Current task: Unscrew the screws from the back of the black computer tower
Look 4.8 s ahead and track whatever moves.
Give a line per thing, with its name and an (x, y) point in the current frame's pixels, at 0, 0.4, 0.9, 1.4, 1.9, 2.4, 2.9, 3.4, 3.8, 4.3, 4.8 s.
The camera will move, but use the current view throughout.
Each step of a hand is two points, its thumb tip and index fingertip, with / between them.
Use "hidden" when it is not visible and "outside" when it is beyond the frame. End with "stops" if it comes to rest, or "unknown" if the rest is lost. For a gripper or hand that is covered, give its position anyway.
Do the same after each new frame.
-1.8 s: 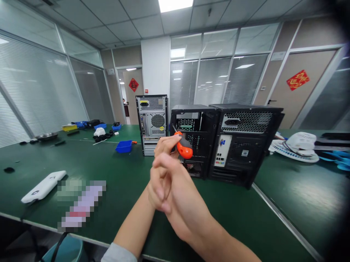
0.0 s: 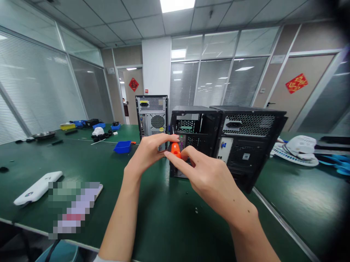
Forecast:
orange and gray screwdriver: (175, 146) (175, 146) (174, 146) (172, 147) (171, 148) (171, 145) (172, 144) (173, 144) (174, 145) (171, 145) (168, 144)
left hand: (172, 149)/(179, 141) (171, 150)/(179, 141) (169, 150)/(178, 141) (168, 150)/(178, 141) (170, 151)/(180, 141) (169, 150)/(175, 140) (172, 153)/(167, 143) (173, 152)/(171, 142) (169, 146)/(173, 143) (166, 141)/(167, 145) (168, 144)/(168, 142)
right hand: (189, 161)/(168, 152) (189, 159)/(169, 151) (183, 157)/(167, 150) (176, 158)/(166, 150) (172, 158)/(168, 148) (172, 158)/(170, 148) (171, 158)/(173, 151) (168, 158)/(174, 153) (167, 158)/(177, 152) (164, 158)/(174, 151) (166, 158)/(172, 151)

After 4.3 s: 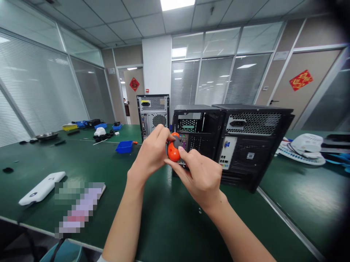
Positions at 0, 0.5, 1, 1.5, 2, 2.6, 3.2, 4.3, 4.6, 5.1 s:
left hand: (169, 141)/(171, 145) (171, 144)/(172, 142) (170, 150)/(169, 143) (174, 151)/(171, 145) (173, 151)/(173, 145) (173, 151)/(178, 145) (172, 154)/(173, 141) (174, 155)/(171, 142) (173, 155)/(172, 145) (175, 149)/(172, 146)
right hand: (168, 159)/(177, 152) (170, 158)/(176, 151) (169, 159)/(176, 157) (170, 160)/(180, 161) (182, 164)/(166, 156) (183, 158)/(168, 152) (181, 158)/(167, 150) (176, 158)/(173, 149) (173, 157)/(174, 152) (170, 157)/(176, 152)

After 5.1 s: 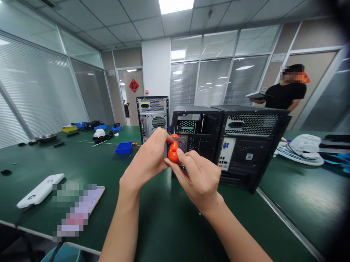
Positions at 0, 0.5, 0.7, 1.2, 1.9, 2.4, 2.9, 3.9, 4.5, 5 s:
left hand: (174, 150)/(171, 147) (169, 149)/(170, 147) (170, 149)/(169, 148) (172, 151)/(171, 146) (170, 154)/(174, 143) (170, 153)/(173, 143) (172, 153)/(176, 144) (169, 152)/(180, 143) (164, 152)/(178, 140) (167, 153)/(172, 140)
right hand: (169, 158)/(175, 153) (169, 159)/(177, 153) (168, 160)/(176, 154) (171, 159)/(175, 156) (169, 159)/(176, 156) (171, 158)/(178, 154) (174, 163)/(179, 153) (184, 156)/(169, 147) (189, 154)/(171, 146) (182, 154)/(172, 145)

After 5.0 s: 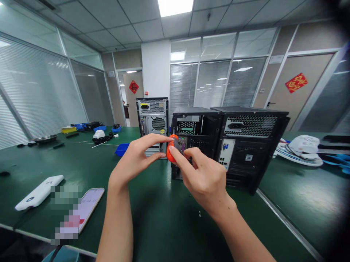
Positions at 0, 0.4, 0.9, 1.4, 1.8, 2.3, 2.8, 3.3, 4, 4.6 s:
left hand: (166, 155)/(172, 142) (169, 154)/(171, 143) (174, 153)/(169, 144) (176, 150)/(170, 146) (172, 154)/(169, 147) (173, 154)/(171, 146) (172, 154)/(171, 144) (181, 151)/(176, 143) (174, 149)/(172, 148) (169, 154)/(174, 147)
right hand: (182, 156)/(172, 147) (177, 158)/(171, 148) (178, 157)/(174, 150) (173, 158)/(177, 153) (173, 158)/(178, 155) (171, 158)/(177, 153) (169, 161)/(180, 153) (184, 162)/(178, 151) (184, 167)/(175, 156) (181, 167)/(174, 156)

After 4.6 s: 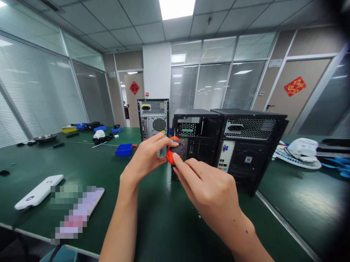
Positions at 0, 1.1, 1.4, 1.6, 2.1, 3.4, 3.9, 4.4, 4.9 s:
left hand: (170, 155)/(175, 148) (168, 155)/(182, 147) (170, 156)/(183, 149) (173, 157)/(187, 150) (170, 156)/(184, 146) (172, 155)/(176, 140) (175, 158)/(169, 148) (175, 155)/(175, 147) (176, 152)/(173, 150)
right hand: (182, 167)/(175, 156) (187, 165)/(167, 156) (187, 164)/(167, 153) (186, 162)/(170, 155) (182, 160)/(171, 154) (177, 159)/(174, 150) (175, 160)/(175, 152) (175, 158)/(180, 151) (174, 159)/(182, 153)

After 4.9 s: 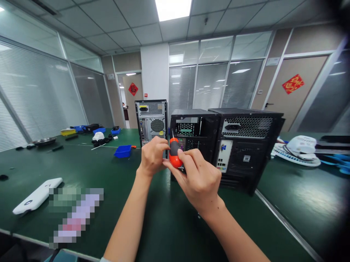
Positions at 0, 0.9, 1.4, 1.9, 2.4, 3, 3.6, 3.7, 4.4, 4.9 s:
left hand: (172, 153)/(169, 151) (172, 149)/(169, 151) (176, 150)/(168, 153) (185, 151)/(174, 151) (184, 149)/(170, 147) (181, 148)/(167, 144) (182, 149)/(170, 143) (180, 149)/(169, 143) (176, 150)/(179, 142) (176, 149)/(179, 140)
right hand: (170, 160)/(178, 154) (165, 161)/(178, 161) (163, 162)/(178, 165) (173, 167)/(176, 165) (183, 177)/(170, 170) (180, 178)/(169, 172) (179, 177)/(167, 169) (183, 176)/(167, 166) (190, 167)/(169, 153) (183, 161)/(172, 151)

